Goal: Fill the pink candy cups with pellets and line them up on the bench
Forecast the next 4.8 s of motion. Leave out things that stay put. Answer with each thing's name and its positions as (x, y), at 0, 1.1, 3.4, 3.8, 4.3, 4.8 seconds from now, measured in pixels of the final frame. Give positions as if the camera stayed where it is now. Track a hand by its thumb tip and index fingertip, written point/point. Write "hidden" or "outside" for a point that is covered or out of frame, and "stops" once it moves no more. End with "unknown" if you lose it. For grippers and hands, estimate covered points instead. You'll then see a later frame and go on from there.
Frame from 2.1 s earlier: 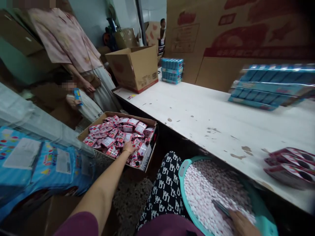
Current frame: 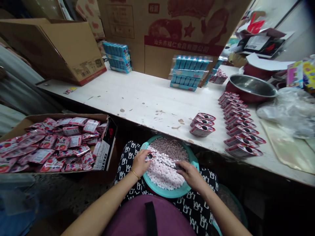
narrow metal scoop: (168, 162) (162, 154) (166, 169) (174, 162) (169, 160) (165, 166)
pink candy cup: (149, 156) (161, 160) (201, 134) stops
pink candy cup: hidden hidden (100, 153) (157, 160) (159, 159) (144, 153)
left hand: (149, 161)/(153, 153) (164, 165)/(164, 157) (108, 156)/(106, 146) (156, 163)/(160, 154) (157, 164)/(162, 154) (147, 156)/(144, 149)
right hand: (179, 170)/(174, 164) (171, 161)/(169, 154) (168, 173)/(166, 169) (182, 167)/(178, 163) (181, 162)/(178, 164) (168, 171)/(165, 165)

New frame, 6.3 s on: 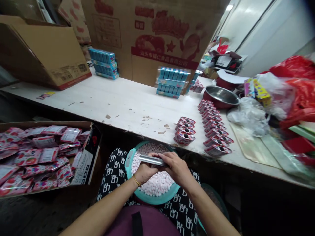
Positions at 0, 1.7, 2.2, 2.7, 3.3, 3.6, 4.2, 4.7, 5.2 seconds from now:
narrow metal scoop: (152, 160) (158, 175) (159, 170) (161, 164) (156, 165) (164, 171) (156, 167) (154, 165) (156, 151)
pink candy cup: (155, 166) hidden (188, 128) stops
pink candy cup: hidden (34, 157) (96, 161) (141, 161) (146, 165) (138, 162) (138, 163) (145, 166) (143, 162)
left hand: (163, 169)/(161, 155) (53, 156)/(50, 149) (87, 162)/(91, 156) (144, 161)/(142, 156) (143, 160)/(145, 159) (136, 159)/(137, 157) (135, 161)/(136, 159) (141, 164)/(142, 161) (142, 161)/(143, 159)
right hand: (165, 167)/(158, 155) (168, 174)/(164, 162) unknown

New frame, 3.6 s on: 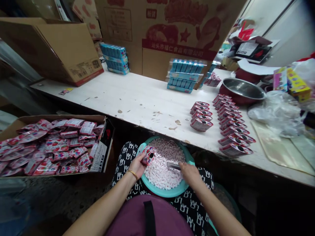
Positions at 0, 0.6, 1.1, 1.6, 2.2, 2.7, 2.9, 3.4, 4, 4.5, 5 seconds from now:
narrow metal scoop: (174, 167) (166, 161) (165, 160) (166, 146) (165, 159) (164, 166) (163, 168) (166, 162) (168, 162) (161, 166) (167, 161)
pink candy cup: (148, 155) (148, 157) (154, 160) (153, 156) (181, 141) (202, 129) stops
pink candy cup: hidden hidden hidden hidden hidden (84, 165) (82, 164) (131, 156) (157, 161) (146, 154) (148, 157)
left hand: (146, 153)/(147, 151) (146, 155)/(146, 152) (151, 158)/(152, 155) (152, 155)/(153, 153) (109, 146)/(106, 141) (88, 165)/(87, 157) (82, 171)/(83, 160) (130, 160)/(129, 151) (160, 166)/(161, 157) (148, 158)/(145, 151) (149, 160)/(148, 153)
right hand: (181, 168)/(177, 165) (174, 167)/(171, 161) (174, 162)/(171, 163) (170, 156)/(171, 153) unknown

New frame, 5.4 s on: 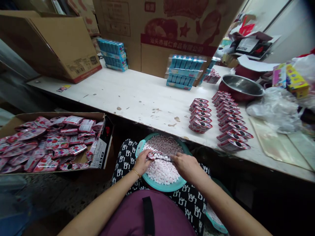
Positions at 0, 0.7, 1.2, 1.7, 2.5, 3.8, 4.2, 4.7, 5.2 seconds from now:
narrow metal scoop: (163, 157) (169, 151) (183, 131) (175, 158) (162, 164) (159, 163) (163, 158) (173, 161) (160, 153)
pink candy cup: (151, 155) (148, 152) (187, 139) (200, 129) stops
pink candy cup: hidden hidden hidden (88, 157) (89, 140) (141, 149) (145, 153) (152, 155) (160, 159)
left hand: (153, 160)/(154, 152) (142, 153)/(148, 147) (158, 148)/(152, 132) (92, 153)/(89, 146) (89, 142)/(86, 136) (142, 153)/(143, 145) (145, 157)/(147, 149) (150, 161)/(156, 152) (167, 159)/(168, 148)
right hand: (176, 162)/(172, 161) (175, 159)/(175, 160) (192, 141)/(188, 134) (186, 165)/(182, 161) (167, 166)/(164, 162) (162, 167)/(160, 162) (174, 165)/(170, 159) (184, 167)/(180, 162) (177, 159)/(171, 148)

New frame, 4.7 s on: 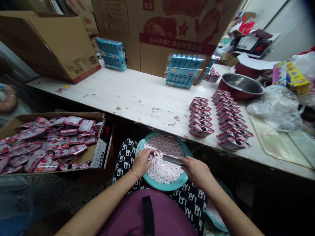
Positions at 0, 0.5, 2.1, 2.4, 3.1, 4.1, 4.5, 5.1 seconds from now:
narrow metal scoop: (172, 160) (159, 152) hidden hidden (160, 165) (169, 156) (161, 165) (162, 156)
pink candy cup: (152, 155) (160, 158) hidden (201, 128) stops
pink candy cup: hidden hidden (73, 145) (74, 145) (96, 159) (148, 153) (139, 152) (149, 154)
left hand: (150, 160)/(155, 151) (166, 158)/(167, 147) (85, 150)/(85, 144) (82, 148)/(83, 145) (91, 154)/(94, 150) (145, 151)/(146, 150) (135, 150)/(136, 147) (147, 152)/(147, 152)
right hand: (184, 165)/(179, 161) (176, 158)/(171, 147) unknown

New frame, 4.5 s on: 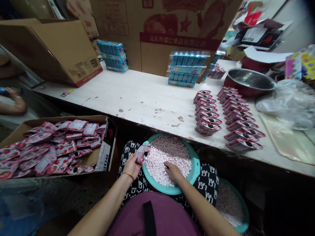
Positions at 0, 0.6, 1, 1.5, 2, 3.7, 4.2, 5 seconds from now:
narrow metal scoop: (166, 167) (167, 159) (172, 163) (180, 163) (168, 147) (165, 166) (173, 161) (175, 163)
pink candy cup: (143, 154) (154, 156) (153, 155) (155, 157) (159, 155) (207, 135) stops
pink candy cup: hidden hidden hidden hidden hidden hidden (148, 154) (160, 158)
left hand: (139, 152)/(140, 150) (152, 155)/(151, 154) (151, 154)/(151, 152) (153, 159)/(154, 156) (158, 156)/(158, 153) unknown
right hand: (167, 169)/(164, 163) (179, 165)/(176, 161) (182, 170)/(178, 164) (190, 170)/(186, 165) (168, 157)/(168, 156) (168, 168)/(164, 164) (182, 168)/(177, 163) (190, 168)/(186, 167)

